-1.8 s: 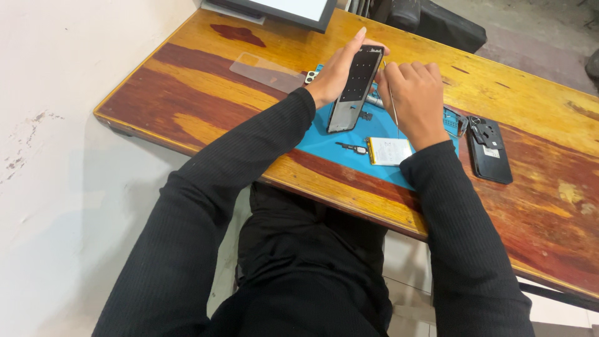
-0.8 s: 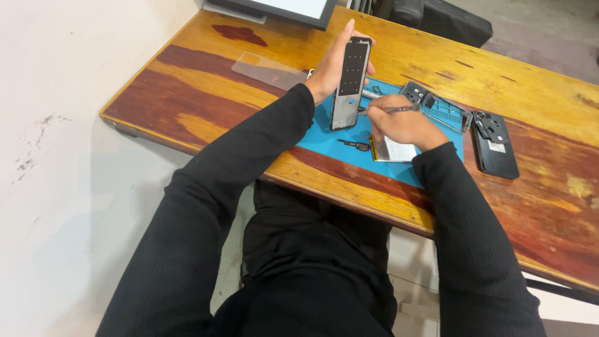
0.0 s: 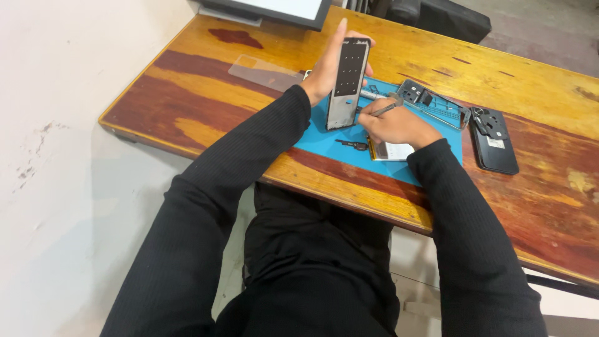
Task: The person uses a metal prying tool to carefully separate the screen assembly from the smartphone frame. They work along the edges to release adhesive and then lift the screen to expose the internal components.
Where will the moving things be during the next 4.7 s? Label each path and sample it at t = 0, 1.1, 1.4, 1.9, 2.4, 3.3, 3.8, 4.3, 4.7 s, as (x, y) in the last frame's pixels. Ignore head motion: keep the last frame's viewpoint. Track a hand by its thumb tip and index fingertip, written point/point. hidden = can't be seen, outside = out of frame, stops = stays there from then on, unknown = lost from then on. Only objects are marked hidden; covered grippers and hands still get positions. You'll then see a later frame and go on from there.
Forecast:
metal prying tool: (380, 110) (406, 83) (407, 83) (395, 85) (379, 94) (358, 120) (356, 121) (359, 115) (360, 116)
left hand: (339, 26)/(373, 45) (352, 37)/(393, 54) (352, 38)/(393, 52) (350, 37)/(391, 55) (344, 33)/(380, 60) (333, 27)/(370, 62) stops
right hand: (361, 118)/(371, 135) (392, 59)/(374, 82) (393, 59)/(372, 81) (378, 65)/(362, 86) (356, 80)/(348, 97) (328, 120)/(339, 136) (327, 127)/(336, 135) (333, 129)/(332, 127) (334, 129)/(331, 127)

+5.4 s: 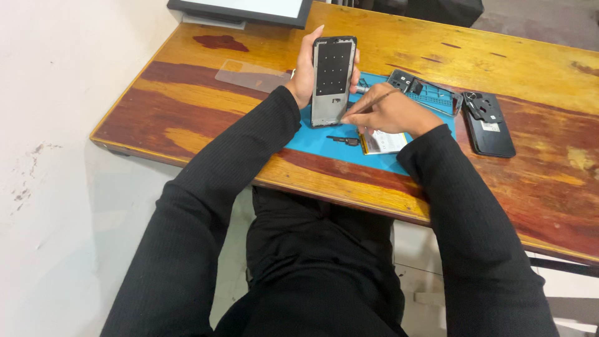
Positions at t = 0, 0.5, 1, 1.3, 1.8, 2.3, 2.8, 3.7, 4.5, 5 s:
metal prying tool: (371, 103) (377, 104) (374, 101) (369, 105) (381, 103) (349, 111) (355, 101) (384, 71) (382, 70) (370, 84)
left hand: (317, 26)/(356, 61) (319, 26)/(357, 61) (321, 26)/(359, 61) (320, 26)/(358, 61) (320, 27)/(358, 63) (318, 25)/(358, 63) (322, 28)/(360, 65) (328, 40)/(352, 46) (329, 40)/(354, 67) (320, 34)/(347, 57)
right hand: (347, 121)/(344, 121) (349, 122)/(348, 123) (351, 120)/(348, 120) (345, 124)/(339, 123) (349, 121)/(345, 121) (321, 123)/(322, 128) (324, 113)/(322, 117) (359, 56)/(341, 62) (358, 56)/(339, 62) (337, 79)/(329, 83)

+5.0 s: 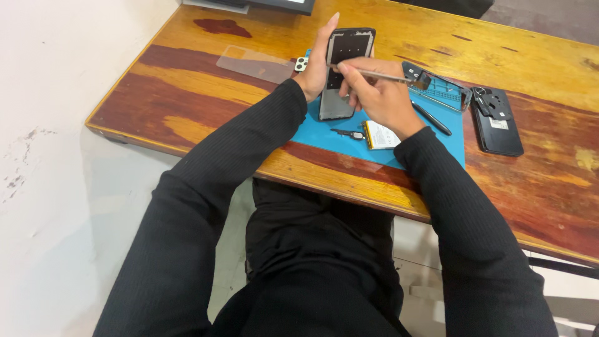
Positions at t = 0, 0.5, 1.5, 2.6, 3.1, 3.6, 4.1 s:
smartphone frame with black and silver panel: (341, 75) (347, 72) (349, 72) (349, 79) (348, 79) (352, 75) (352, 81)
metal prying tool: (379, 76) (370, 91) (351, 97) (405, 75) (405, 70) (404, 77) (410, 66)
left hand: (329, 20)/(356, 47) (333, 16)/(368, 52) (335, 14)/(374, 53) (341, 14)/(374, 49) (342, 21)/(375, 48) (350, 23)/(371, 43) (356, 35)/(370, 40)
right hand: (345, 69)/(336, 73) (334, 95)/(332, 101) (325, 111)/(326, 111) (379, 52)/(384, 44) (381, 49)/(384, 48) (376, 53)/(380, 66) (379, 56)/(380, 71)

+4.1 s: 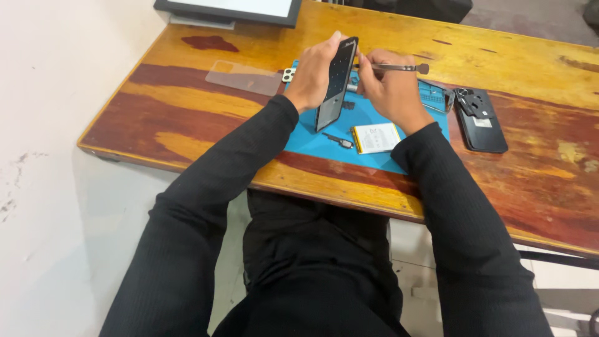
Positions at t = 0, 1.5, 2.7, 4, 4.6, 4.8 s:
metal prying tool: (392, 67) (356, 89) (404, 100) (414, 107) stops
black cleaning brush: (404, 113) (404, 113) (404, 113) (391, 49) (427, 43) (389, 47)
left hand: (337, 40)/(352, 44) (330, 37)/(345, 49) (316, 26)/(346, 50) (316, 19)/(363, 31) (325, 24)/(368, 36) (326, 23)/(369, 47)
right hand: (361, 59)/(364, 73) (345, 92)/(355, 107) (425, 110)/(430, 103) (413, 61)/(413, 71) (438, 46)/(452, 74) (403, 56)/(415, 81)

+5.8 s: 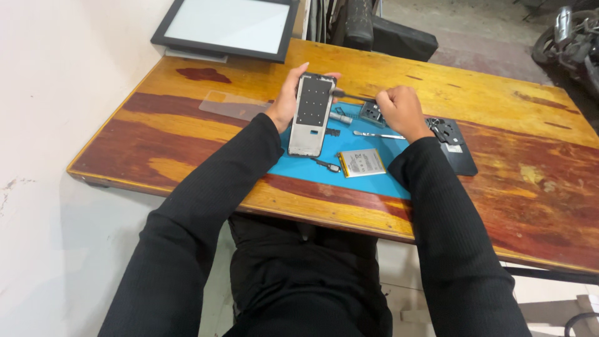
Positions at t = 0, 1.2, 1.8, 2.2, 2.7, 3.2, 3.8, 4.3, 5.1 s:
black cleaning brush: (363, 98) (317, 141) (332, 142) (336, 138) (322, 124) (328, 133) (329, 114) (322, 132) (347, 85)
right hand: (380, 93)/(388, 107) (327, 125)/(345, 135) (346, 125)/(364, 133) (348, 120)/(364, 126) (338, 106)/(354, 117) (337, 114)/(354, 123) (346, 95)/(359, 111) (337, 110)/(353, 121) (374, 73)/(383, 98)

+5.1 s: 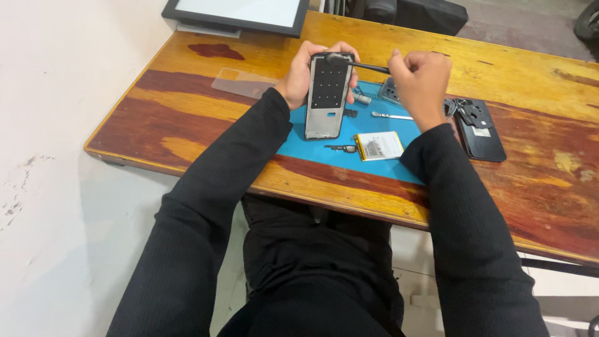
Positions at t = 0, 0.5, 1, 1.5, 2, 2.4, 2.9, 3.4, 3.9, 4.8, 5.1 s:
black cleaning brush: (365, 66) (363, 65) (359, 67) (359, 71) (358, 69) (358, 70) (360, 68) (354, 71) (360, 71) (387, 69) (365, 72)
left hand: (319, 42)/(355, 63) (304, 31)/(354, 63) (310, 32)/(360, 66) (315, 34)/(364, 67) (315, 35)/(363, 67) (314, 33)/(362, 67) (312, 34)/(365, 66) (310, 34)/(363, 65) (315, 35)/(364, 65) (324, 40)/(364, 64) (329, 42)/(370, 66)
right hand: (396, 52)/(404, 80) (391, 50)/(398, 78) (386, 53)/(393, 81) (385, 56)/(395, 84) (386, 56)/(391, 85) (388, 57)/(396, 86) (389, 56)/(397, 84) (383, 58)/(393, 87) (388, 58)/(395, 84) (415, 48)/(423, 77) (392, 55)/(401, 81)

